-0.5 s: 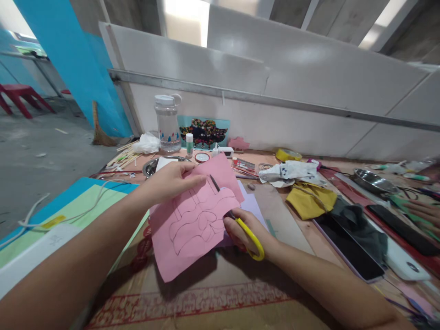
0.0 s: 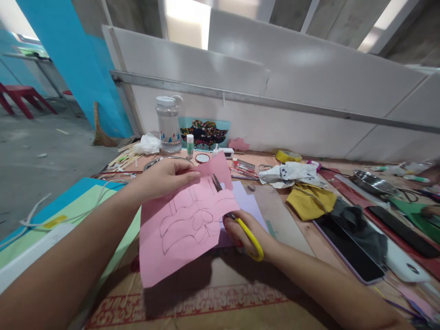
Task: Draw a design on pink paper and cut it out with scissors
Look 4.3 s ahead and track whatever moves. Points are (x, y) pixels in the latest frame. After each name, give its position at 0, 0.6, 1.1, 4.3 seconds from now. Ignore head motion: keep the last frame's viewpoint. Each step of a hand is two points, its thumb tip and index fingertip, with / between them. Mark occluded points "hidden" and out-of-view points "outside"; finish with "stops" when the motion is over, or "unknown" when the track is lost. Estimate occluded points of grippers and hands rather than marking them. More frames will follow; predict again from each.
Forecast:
pink paper with a drawn design: (186, 222) (179, 236) (182, 236) (184, 235)
left hand: (202, 177)/(190, 186) (206, 184)/(193, 194) (208, 184)/(193, 195) (206, 185)/(198, 194)

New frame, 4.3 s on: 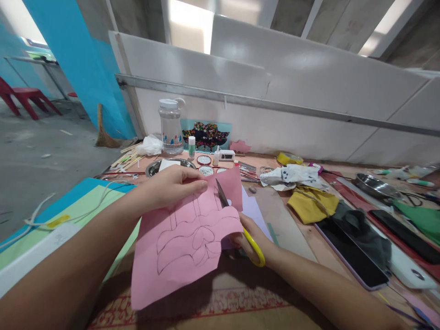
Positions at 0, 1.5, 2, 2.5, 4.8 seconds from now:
pink paper with a drawn design: (186, 237) (182, 241) (181, 242) (181, 243) (243, 182)
left hand: (208, 186)/(199, 196) (207, 190)/(195, 199) (207, 190)/(195, 198) (208, 189)/(197, 199) (223, 190)/(218, 193)

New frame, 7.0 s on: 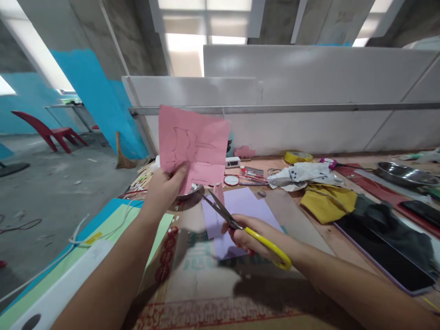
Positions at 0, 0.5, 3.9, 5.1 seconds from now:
pink paper with a drawn design: (193, 148) (207, 156) hidden hidden
left hand: (188, 164)/(190, 164) (198, 171)/(197, 179) unknown
right hand: (234, 233)/(225, 234) (230, 224)/(225, 228) (227, 228)/(224, 227) (228, 227)/(226, 228)

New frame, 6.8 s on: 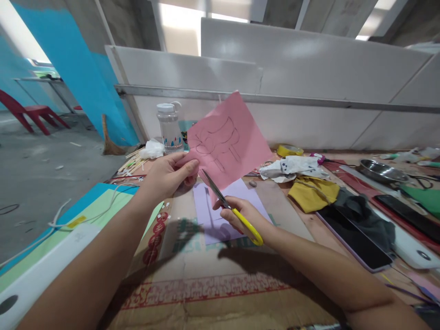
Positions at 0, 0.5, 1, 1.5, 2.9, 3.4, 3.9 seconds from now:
pink paper with a drawn design: (227, 142) (224, 143) (223, 144) (223, 146) (223, 147) (222, 146) (229, 154)
left hand: (201, 163)/(193, 173) (201, 163)/(195, 170) (203, 165)/(197, 171) (206, 164)/(197, 171) (205, 163)/(196, 171) (206, 164)/(197, 172) (208, 171)/(205, 175)

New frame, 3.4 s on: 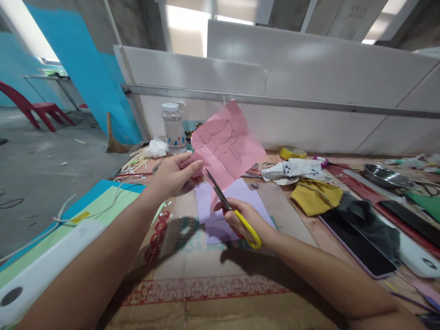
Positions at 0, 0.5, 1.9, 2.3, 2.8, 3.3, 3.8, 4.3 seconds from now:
pink paper with a drawn design: (227, 147) (233, 155) stops
left hand: (210, 164)/(201, 171) (212, 171)/(208, 174) (211, 167)/(202, 182) stops

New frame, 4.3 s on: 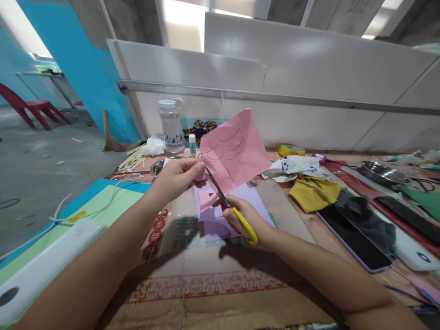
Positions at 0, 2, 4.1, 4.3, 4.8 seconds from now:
pink paper with a drawn design: (233, 152) (215, 149) hidden (203, 161) (204, 159)
scissors with yellow and red handles: (226, 204) hidden (235, 198) stops
left hand: (211, 164)/(200, 179) (217, 178)/(214, 178) unknown

